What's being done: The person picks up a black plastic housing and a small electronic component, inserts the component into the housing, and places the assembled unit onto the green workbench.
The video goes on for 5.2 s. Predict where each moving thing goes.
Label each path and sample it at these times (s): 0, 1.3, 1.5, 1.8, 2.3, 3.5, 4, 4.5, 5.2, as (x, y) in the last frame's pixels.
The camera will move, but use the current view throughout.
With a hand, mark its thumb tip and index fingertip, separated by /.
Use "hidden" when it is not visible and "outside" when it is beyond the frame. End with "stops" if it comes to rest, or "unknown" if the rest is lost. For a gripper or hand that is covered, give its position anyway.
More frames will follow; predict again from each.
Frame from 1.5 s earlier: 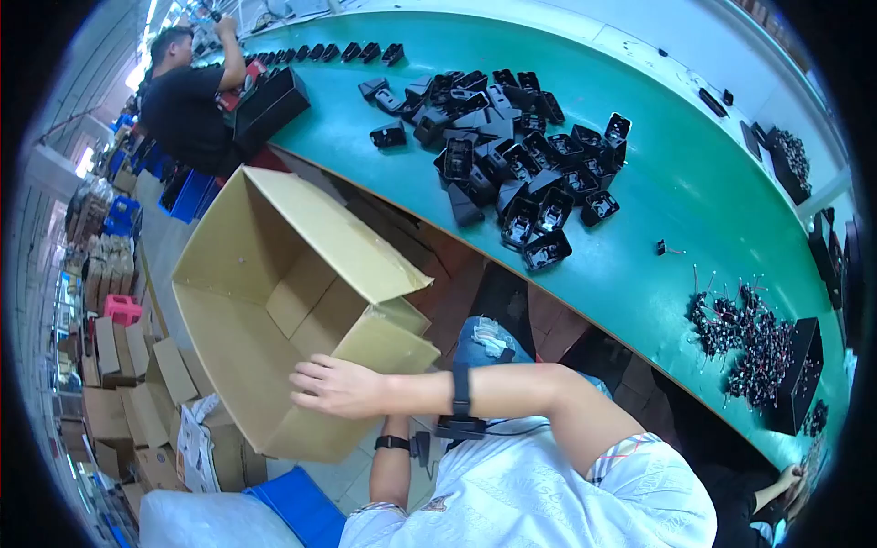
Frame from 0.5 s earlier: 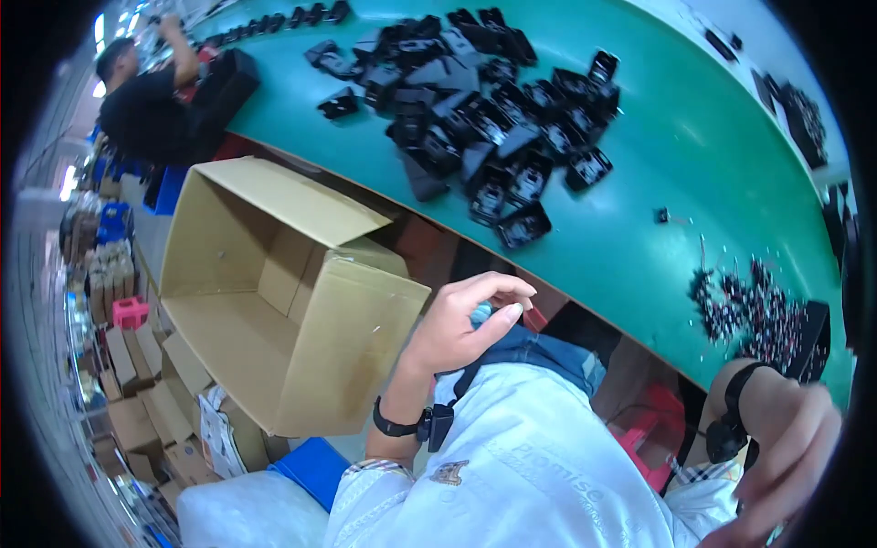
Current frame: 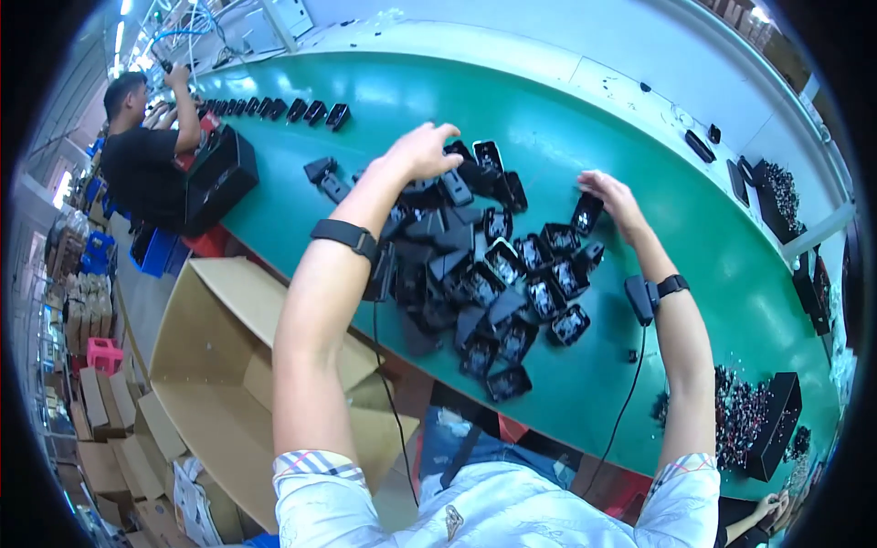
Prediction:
black plastic housing: (586, 212) (656, 243) stops
black plastic housing: hidden (562, 183) (593, 175) (637, 203) (664, 210) (576, 386) (563, 386) stops
black plastic housing: (459, 155) (521, 178) (517, 177) (519, 183) (504, 177) (581, 357) (574, 365) stops
left hand: (466, 157)/(460, 130) (525, 201)/(522, 155) (521, 198)/(522, 158) (522, 201)/(527, 168) (512, 195)/(512, 163) (557, 388)/(594, 363) (532, 394)/(587, 334) (432, 267)/(436, 234) (423, 159)/(403, 145)
right hand: (600, 175)/(585, 172) (551, 197)/(558, 173) (582, 187)/(591, 165) (626, 212)/(635, 191) (652, 217)/(659, 198) (585, 391)/(608, 354) (557, 394)/(602, 349) (563, 397)/(603, 355) (575, 398)/(605, 357)

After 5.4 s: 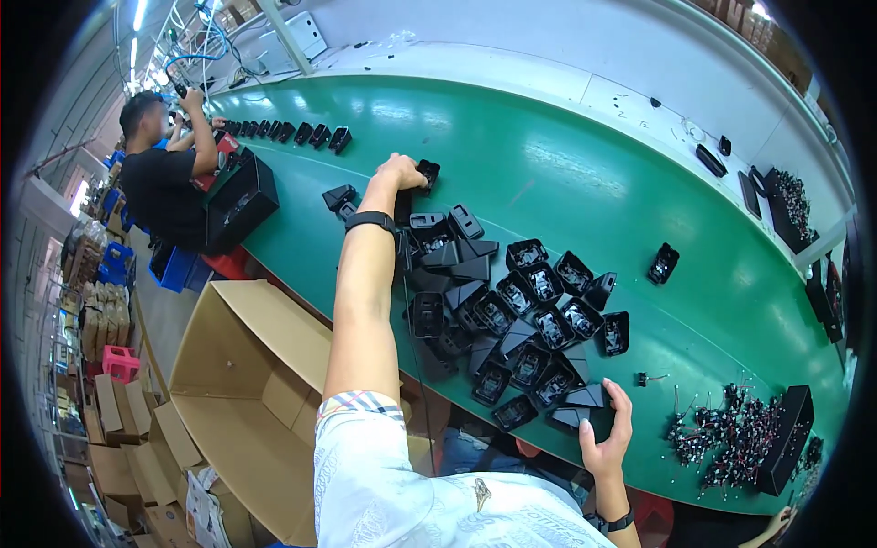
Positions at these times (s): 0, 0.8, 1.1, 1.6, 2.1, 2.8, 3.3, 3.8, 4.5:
black plastic housing: (404, 185) (407, 203) (399, 207) outside hidden hidden hidden hidden (585, 481)
small wired electronic component: (641, 378) (641, 378) (641, 378) (641, 378) (641, 378) (631, 373) (633, 368) (620, 371) (618, 472)
left hand: (423, 185)/(414, 173) (413, 215)/(410, 198) (409, 236)/(403, 222) outside unknown
right hand: (585, 423)/(611, 385) (590, 419)/(614, 381) (589, 416)/(612, 381) (586, 414)/(614, 380) (592, 406)/(620, 380) (630, 376)/(637, 366) (635, 370)/(639, 370) (624, 376)/(628, 376) (624, 473)/(632, 473)

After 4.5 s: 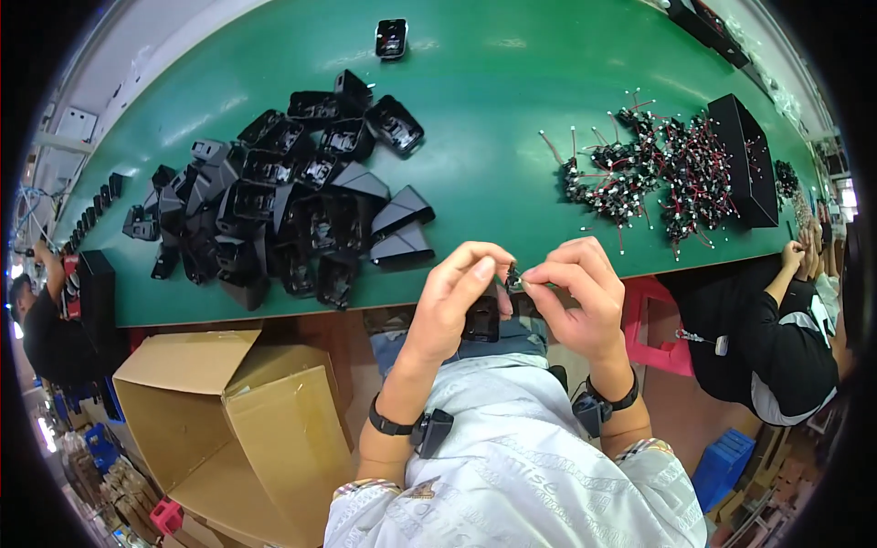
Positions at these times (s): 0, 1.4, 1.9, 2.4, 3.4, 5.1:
black plastic housing: (480, 315) (468, 312) (463, 296) (464, 311) (495, 304) (408, 42)
small wired electronic component: (514, 279) (477, 321) (461, 314) (460, 330) hidden hidden
left hand: (485, 260)/(508, 266) (442, 283)/(484, 265) (424, 266)/(462, 253) (437, 274)/(457, 267) (477, 287)/(487, 266) (360, 281)/(330, 273)
right hand: (531, 277)/(537, 271) (492, 321)/(495, 314) (477, 314)/(482, 307) (478, 331)/(483, 324) (527, 351)/(503, 302) (440, 59)/(440, 30)

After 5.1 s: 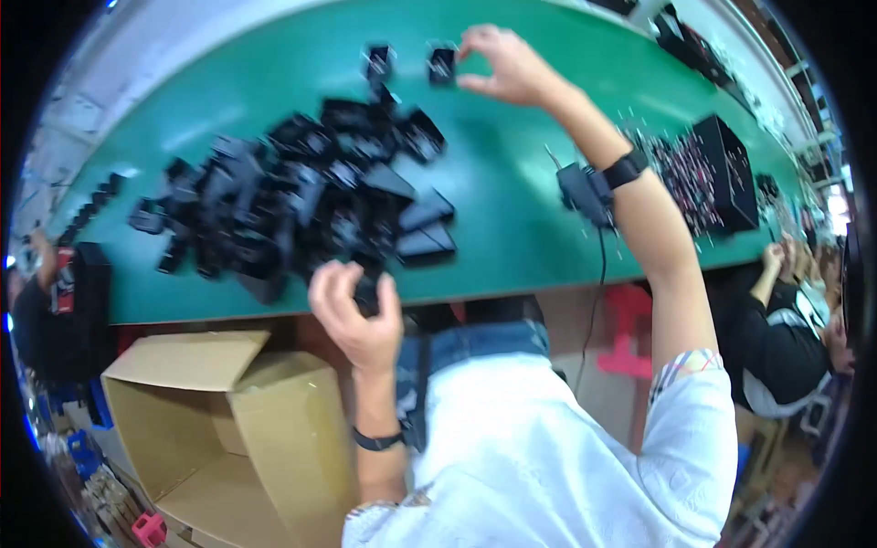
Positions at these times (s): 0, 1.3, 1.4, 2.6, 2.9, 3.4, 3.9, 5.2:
black plastic housing: (364, 285) (528, 363) (529, 359) (506, 281) (498, 276) (498, 282) (503, 300) (507, 307)
small wired electronic component: hidden (546, 169) (546, 168) (543, 276) (526, 289) (518, 297) (502, 315) hidden
left hand: (384, 280)/(358, 269) (510, 362)/(546, 342) (510, 362)/(547, 341) (532, 324)/(500, 231) (527, 317)/(475, 226) (528, 323)/(474, 233) (523, 335)/(499, 252) (535, 332)/(515, 277)
right hand: (467, 83)/(468, 58) (544, 179)/(555, 173) (545, 177)/(556, 173) (544, 283)/(549, 270) (533, 294)/(537, 284) (536, 295)/(539, 295) (521, 316)/(520, 314) (546, 300)/(520, 290)

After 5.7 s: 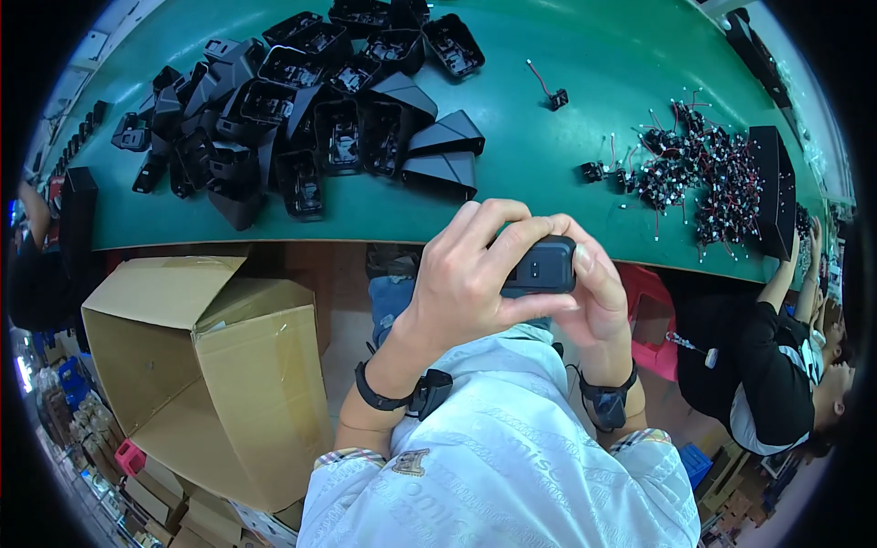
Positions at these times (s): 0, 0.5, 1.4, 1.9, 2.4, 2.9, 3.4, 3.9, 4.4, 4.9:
black plastic housing: (440, 174) (440, 174) (456, 154) (448, 150) (458, 151) (461, 176) (461, 203) (447, 192) (441, 201) (445, 204)
black plastic housing: (539, 264) (537, 272) outside outside outside stops
small wired electronic component: (592, 171) (592, 171) hidden hidden hidden hidden hidden hidden (574, 143) (576, 117)
left hand: (570, 305)/(548, 225) (557, 314)/(549, 207) (466, 219)/(476, 177) (459, 196)/(461, 151) (475, 218)/(488, 189) (469, 215)/(479, 209) (486, 214)/(478, 178) (468, 204)/(454, 160) (463, 201)/(450, 168) (467, 208)/(454, 172)
right hand: (584, 253)/(545, 230) (543, 301)/(558, 232) outside outside outside (507, 133)/(530, 88) (526, 175)/(542, 141) (528, 160)/(537, 130) (525, 149)/(533, 130) (533, 119)/(535, 111)

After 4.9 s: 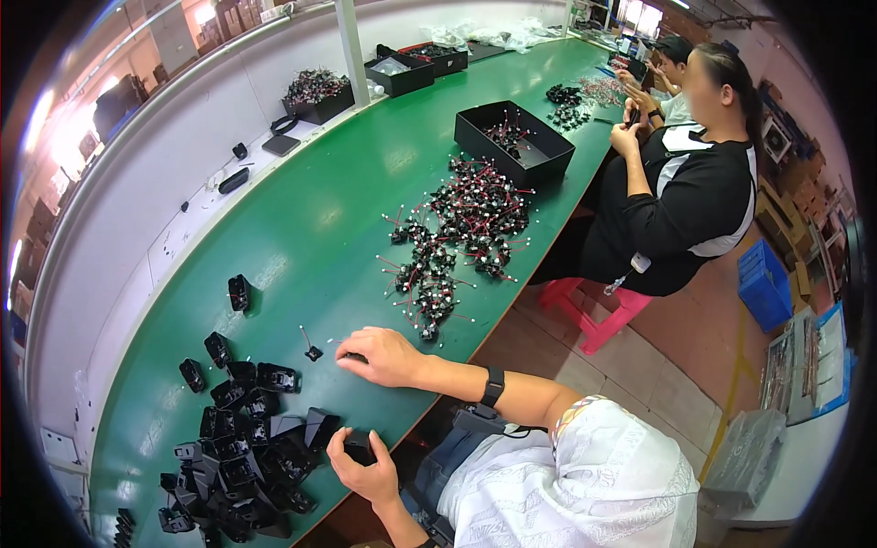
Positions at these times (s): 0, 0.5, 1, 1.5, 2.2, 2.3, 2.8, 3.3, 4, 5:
black plastic housing: (359, 447) (351, 454) (375, 461) (392, 434) (370, 429) (368, 433) (365, 440) (370, 438) (376, 440) (388, 436)
small wired electronic component: (345, 358) (351, 383) (364, 446) (392, 409) (393, 422) (392, 426) (377, 450) (383, 439) (388, 448) hidden
left hand: (372, 436)/(344, 431) (364, 443)/(340, 439) (363, 453)/(361, 434) (372, 436)/(368, 404) (346, 437)/(344, 403) (348, 440)/(341, 407) (354, 447)/(335, 419) (358, 443)/(343, 417) (368, 443)/(354, 415) (360, 436)/(357, 412)
right hand: (345, 365)/(342, 358) (362, 386)/(345, 381) (373, 443)/(373, 434) (398, 404)/(398, 400) (399, 420)/(397, 415) (396, 422)/(394, 417) (387, 441)/(380, 435) (393, 433)/(385, 431) (399, 443)/(388, 446) (420, 448)/(402, 433)

